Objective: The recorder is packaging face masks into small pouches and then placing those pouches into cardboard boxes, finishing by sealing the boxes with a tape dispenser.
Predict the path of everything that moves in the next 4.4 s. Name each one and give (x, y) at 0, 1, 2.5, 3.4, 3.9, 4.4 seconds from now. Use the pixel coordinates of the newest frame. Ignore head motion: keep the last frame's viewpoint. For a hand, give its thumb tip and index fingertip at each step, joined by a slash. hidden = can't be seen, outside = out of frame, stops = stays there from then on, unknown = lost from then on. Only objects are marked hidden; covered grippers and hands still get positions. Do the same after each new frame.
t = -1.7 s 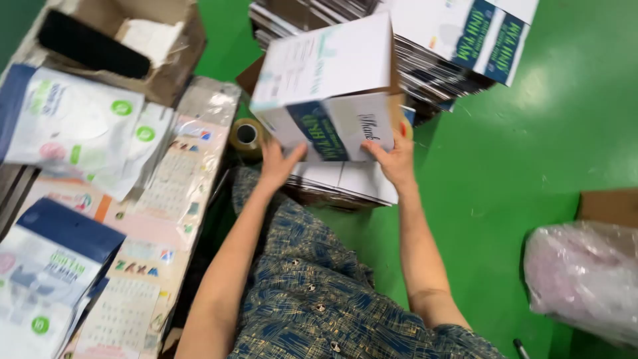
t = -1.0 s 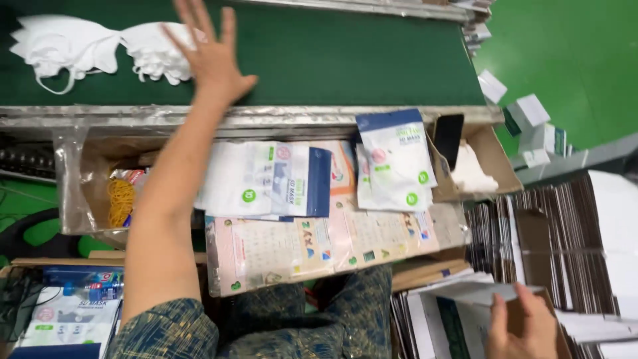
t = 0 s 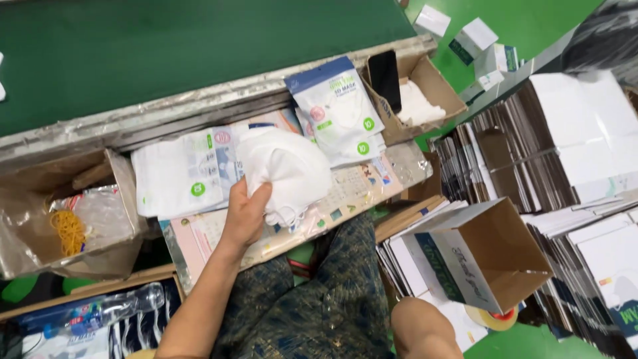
stack of white face masks: (283, 172) (336, 183) (341, 186) (299, 192) (324, 209) hidden
white and blue mask pouch: (194, 172) (194, 172) (202, 176) (276, 168) (316, 204) (308, 215)
left hand: (270, 186)/(277, 170) (305, 243)/(302, 198) (264, 156)/(256, 153) (293, 185)/(277, 144) (330, 236)/(334, 191) (315, 217)/(316, 210)

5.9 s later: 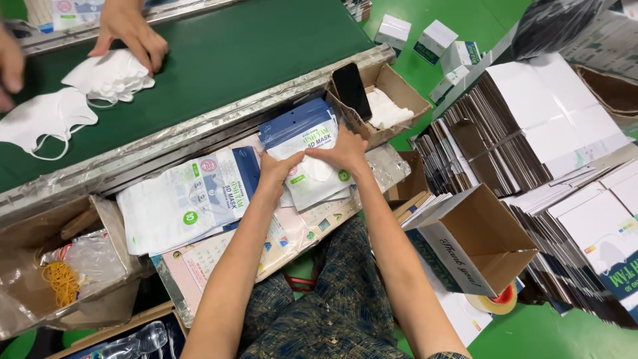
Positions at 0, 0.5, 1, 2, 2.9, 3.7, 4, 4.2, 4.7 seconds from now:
bunch of filled mask pouches: (307, 155) (306, 197) (350, 207) (457, 235) hidden (458, 254) stops
stack of white face masks: hidden hidden hidden hidden (91, 99) (322, 198) (288, 223) (286, 228) (294, 254)
left hand: (303, 154)/(290, 141) (302, 236)/(262, 171) (338, 227)/(308, 158) (428, 263)/(446, 224) (106, 122)/(97, 112) (305, 245)/(292, 206) (282, 237)/(277, 218) (291, 246)/(274, 212) (292, 253)/(302, 235)
right hand: (308, 155)/(333, 130) (321, 231)/(339, 162) (356, 190)/(340, 177) (456, 251)/(457, 231) (386, 197)/(388, 182) (326, 199)/(335, 180) (307, 218)/(337, 171) (293, 235)/(290, 204) (287, 240)/(289, 197)

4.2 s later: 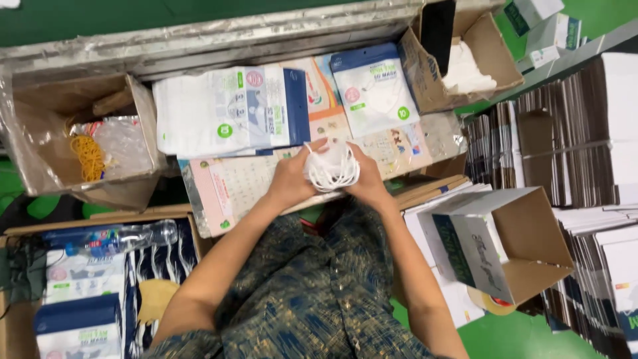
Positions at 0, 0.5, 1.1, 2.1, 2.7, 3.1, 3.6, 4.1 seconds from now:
stack of white face masks: (332, 166) (333, 194) (376, 144) (373, 171) hidden hidden hidden hidden
white and blue mask pouch: (231, 110) (231, 110) (232, 117) (370, 178) (371, 163) (359, 142) (363, 94) (380, 94)
stack of white face masks: hidden hidden outside outside outside outside outside (328, 111)
left hand: (335, 185)/(328, 145) (332, 192)/(347, 178) (295, 104)/(289, 105) (378, 189)/(378, 138) (366, 165)/(363, 158) (347, 111)/(346, 107) outside (296, 118)/(299, 91)
right hand: (333, 175)/(339, 143) (327, 178)/(343, 135) (364, 157)/(370, 146) (378, 184)/(377, 176) (387, 171)/(388, 156) (373, 146)/(401, 126) (374, 109)/(393, 81) (369, 131)/(399, 85)

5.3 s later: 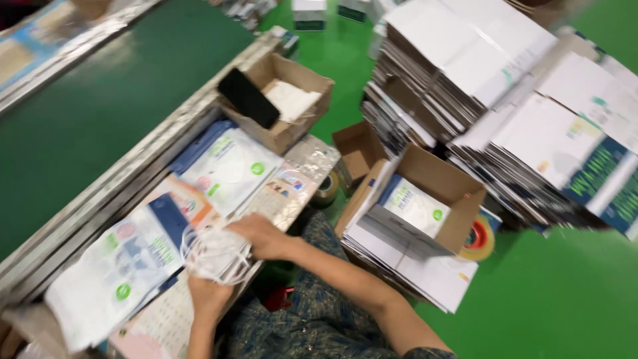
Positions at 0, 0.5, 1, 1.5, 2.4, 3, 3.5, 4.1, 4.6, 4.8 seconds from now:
stack of white face masks: (216, 253) (215, 256) (231, 224) (240, 225) (252, 200) (223, 205) hidden hidden hidden hidden
white and blue mask pouch: (120, 269) (120, 269) (120, 269) (139, 265) (167, 222) (198, 240) (249, 227) (242, 250) (248, 243) (243, 237)
left hand: (238, 268)/(211, 247) (234, 271)/(193, 245) (172, 228)/(163, 227) (171, 238)/(160, 236) (164, 207)/(153, 218) (191, 227)/(187, 218) (244, 233)/(229, 211) (250, 237)/(245, 223) (247, 227)/(244, 220) (235, 217)/(232, 212)
right hand: (240, 255)/(224, 232) (234, 264)/(211, 228) (234, 248)/(239, 238) (241, 252)/(246, 233) (242, 234)/(254, 215) (215, 226)/(218, 202) (268, 236)/(265, 229) (265, 232)/(256, 222) (264, 217)/(268, 213) (260, 203)/(261, 198)

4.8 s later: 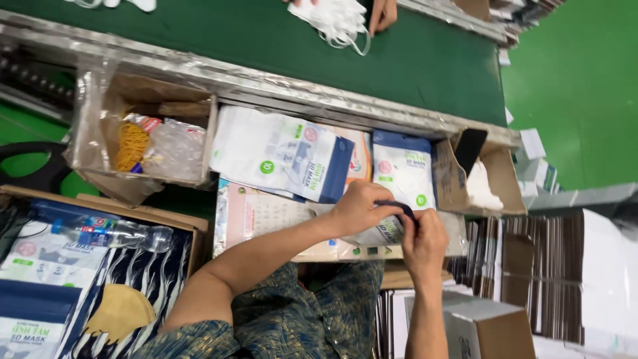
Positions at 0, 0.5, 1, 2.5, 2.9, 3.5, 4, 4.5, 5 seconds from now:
white and blue mask pouch: (377, 222) (401, 158) stops
stack of white face masks: hidden outside outside (315, 52) (466, 277) (401, 206) (383, 231) (412, 209) (404, 210)
left hand: (396, 209)/(395, 203) (359, 121)/(351, 71) (275, 47)/(270, 46) (298, 69)/(307, 54) (321, 159)/(328, 150) (354, 220)/(358, 204) (359, 237)/(375, 209) (342, 157)/(335, 150) (333, 155)/(328, 153)
right hand: (407, 216)/(414, 216) (400, 174)/(435, 152) (364, 181)/(366, 178) (364, 173)/(386, 149) (425, 236)/(434, 206) (385, 226)/(433, 208) (355, 229)/(375, 196) (371, 213)/(384, 199) (366, 211)/(377, 196)

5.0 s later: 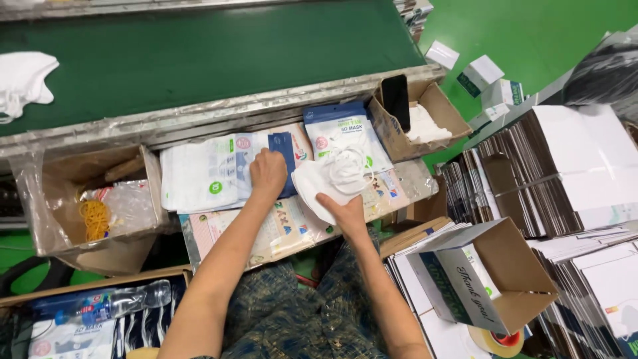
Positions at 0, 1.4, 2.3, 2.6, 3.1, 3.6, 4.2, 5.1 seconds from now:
white and blue mask pouch: (227, 172) (323, 212) (336, 145) (339, 138) stops
stack of white face masks: hidden hidden (79, 67) (105, 58) (293, 161) (355, 192) (310, 216) (350, 194)
left hand: (280, 161)/(276, 161) (333, 211)/(331, 193) (212, 86)/(167, 27) (139, 79)/(121, 57) (287, 164)/(290, 153) (313, 222)/(318, 196) (315, 231)/(306, 203) (279, 166)/(274, 164)
right hand: (319, 197)/(326, 180) (344, 220)/(340, 213) (348, 146)/(364, 123) (343, 141)/(348, 126) (319, 164)/(320, 135) (364, 197)/(378, 182) (319, 222)/(320, 196) (340, 208)/(350, 191)

